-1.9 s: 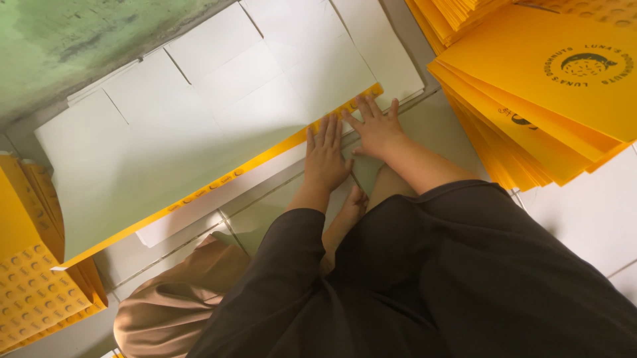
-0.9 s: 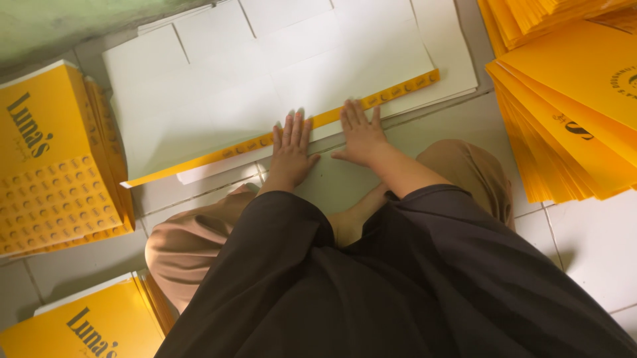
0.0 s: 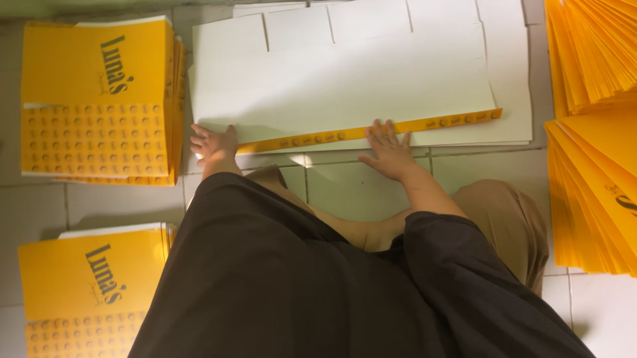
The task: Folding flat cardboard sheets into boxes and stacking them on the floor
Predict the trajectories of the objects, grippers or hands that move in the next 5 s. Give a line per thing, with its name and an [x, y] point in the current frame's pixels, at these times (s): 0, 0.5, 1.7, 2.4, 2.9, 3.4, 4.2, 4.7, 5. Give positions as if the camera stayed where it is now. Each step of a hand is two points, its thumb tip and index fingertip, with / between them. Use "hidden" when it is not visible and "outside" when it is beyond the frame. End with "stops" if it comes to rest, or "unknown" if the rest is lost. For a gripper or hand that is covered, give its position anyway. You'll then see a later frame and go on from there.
yellow and white cardboard box sheet: [340, 78] [382, 78] [378, 89] [397, 66] [398, 73] [397, 77] [389, 83] [383, 84] [387, 75]
left hand: [234, 127]/[196, 126] [247, 123]/[239, 125] [258, 139]/[257, 144] [334, 147]/[345, 108] [320, 129]/[309, 115] [323, 120]/[324, 125] [313, 123]/[308, 122] [323, 138]/[325, 155] [318, 138]/[310, 151]
right hand: [358, 155]/[369, 131] [403, 146]/[420, 127] [330, 178]/[330, 150] [382, 128]/[356, 127] [384, 132]/[388, 128] [386, 132]/[391, 122] [358, 143]/[365, 129] [353, 142]/[345, 128] [356, 139]/[347, 124]

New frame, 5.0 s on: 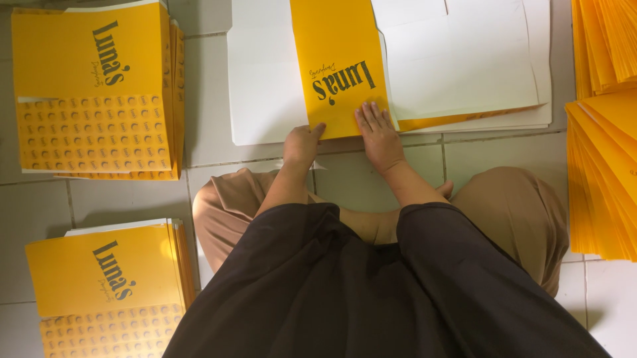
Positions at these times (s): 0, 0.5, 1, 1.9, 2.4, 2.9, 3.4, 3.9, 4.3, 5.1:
yellow and white cardboard box sheet: [396, 58] [397, 51] [403, 55] [396, 46] [394, 53] [401, 59] [344, 59] [349, 48] [346, 55] [319, 53]
left hand: [324, 127]/[316, 141] [330, 92]/[310, 70] [322, 66]/[308, 38] [322, 87]/[311, 63] [323, 92]/[314, 67] [325, 135]/[315, 131] [241, 121]/[237, 121] [333, 106]/[306, 87] [392, 111]/[343, 93] [356, 124]/[344, 99]
right hand: [363, 127]/[354, 112] [362, 130]/[354, 113] [329, 148]/[330, 116] [331, 57]/[342, 28] [363, 103]/[378, 73] [333, 127]/[345, 99] [353, 139]/[364, 103] [423, 106]/[464, 90] [472, 96]/[482, 95] [393, 114]/[396, 86]

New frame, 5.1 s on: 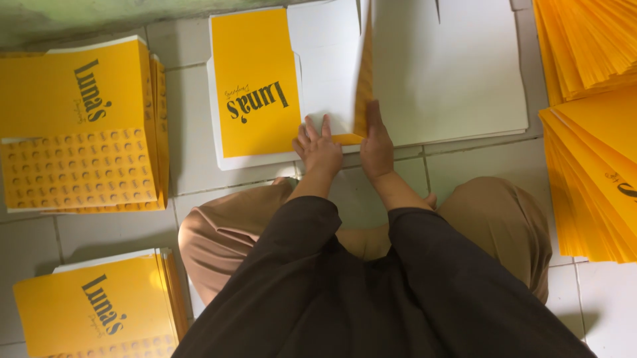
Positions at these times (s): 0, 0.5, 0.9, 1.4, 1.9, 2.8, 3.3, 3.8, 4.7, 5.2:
yellow and white cardboard box sheet: [294, 78] [290, 75] [288, 77] [285, 68] [284, 68] [281, 68] [286, 74] [295, 85] hidden hidden
left hand: [337, 142]/[323, 118] [288, 134]/[275, 114] [307, 128]/[289, 105] [302, 127]/[298, 104] [301, 124]/[296, 101] [298, 126]/[293, 107] [247, 140]/[222, 129] [273, 159]/[262, 148] [235, 148]/[241, 142] [235, 150]/[242, 144]
right hand: [371, 132]/[371, 105] [349, 129]/[335, 115] [344, 140]/[335, 115] [323, 82]/[337, 50] [319, 42]/[337, 11] [298, 119]/[305, 90] [300, 179]/[305, 145] [333, 153]/[333, 132] unknown

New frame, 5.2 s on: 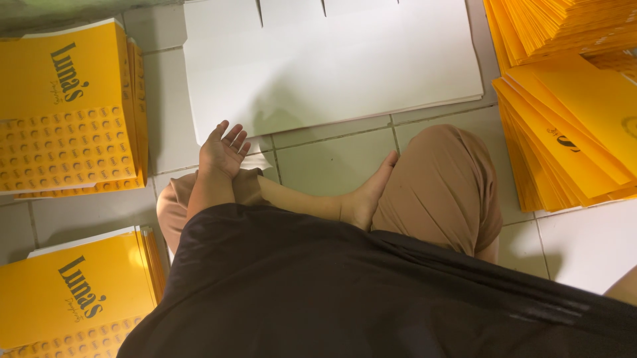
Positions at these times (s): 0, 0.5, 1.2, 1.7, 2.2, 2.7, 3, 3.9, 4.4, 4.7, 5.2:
yellow and white cardboard box sheet: [330, 58] [330, 58] [335, 63] [332, 59] [335, 58] [347, 64] [347, 70] [348, 81] [340, 85] stops
left hand: [218, 127]/[224, 124] [192, 123]/[186, 125] [200, 131]/[187, 130] [188, 125]/[188, 132] [200, 134]/[189, 125] [217, 139]/[211, 132] [265, 139]/[260, 125] [290, 121]/[281, 121] [255, 141]/[260, 137] [251, 146]/[262, 140] [280, 129]/[262, 130]

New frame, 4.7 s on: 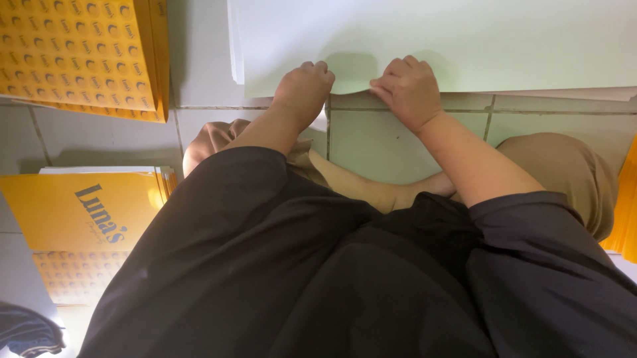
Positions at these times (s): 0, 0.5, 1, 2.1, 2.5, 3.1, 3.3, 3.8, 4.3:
yellow and white cardboard box sheet: [443, 30] [443, 22] [441, 21] [432, 6] [430, 10] [443, 14] [447, 12] [454, 9] [401, 12]
left hand: [304, 97]/[319, 90] [348, 82]/[322, 76] [344, 80]/[324, 73] [281, 84]/[255, 74] [262, 81]/[250, 74] [261, 81]/[249, 74] [262, 80]/[248, 74] [260, 73]/[248, 74] [199, 50]/[197, 42]
right hand: [371, 81]/[384, 91] [361, 77]/[392, 75] [347, 85]/[383, 72] [351, 77]/[382, 71] [351, 78]/[376, 71] [287, 131]/[286, 83] [296, 127]/[288, 81] [350, 116]/[352, 74] [414, 86]/[404, 79]

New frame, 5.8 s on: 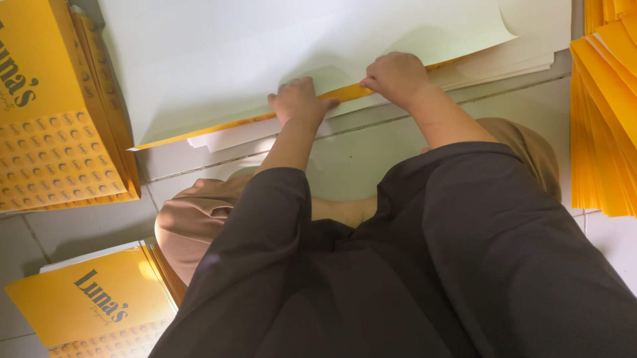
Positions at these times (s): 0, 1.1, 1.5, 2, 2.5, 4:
yellow and white cardboard box sheet: [309, 45] [309, 45] [312, 45] [303, 43] [298, 33] [298, 35]
left hand: [338, 101]/[309, 95] [344, 147]/[317, 101] [346, 149]/[321, 100] [347, 150]/[320, 101] [395, 133]/[390, 83] [387, 135]/[389, 85]
right hand: [361, 80]/[382, 88] [350, 96]/[371, 85] [384, 92]/[392, 81] [426, 76]/[447, 75] [426, 73]/[447, 43] [512, 46]/[516, 35]

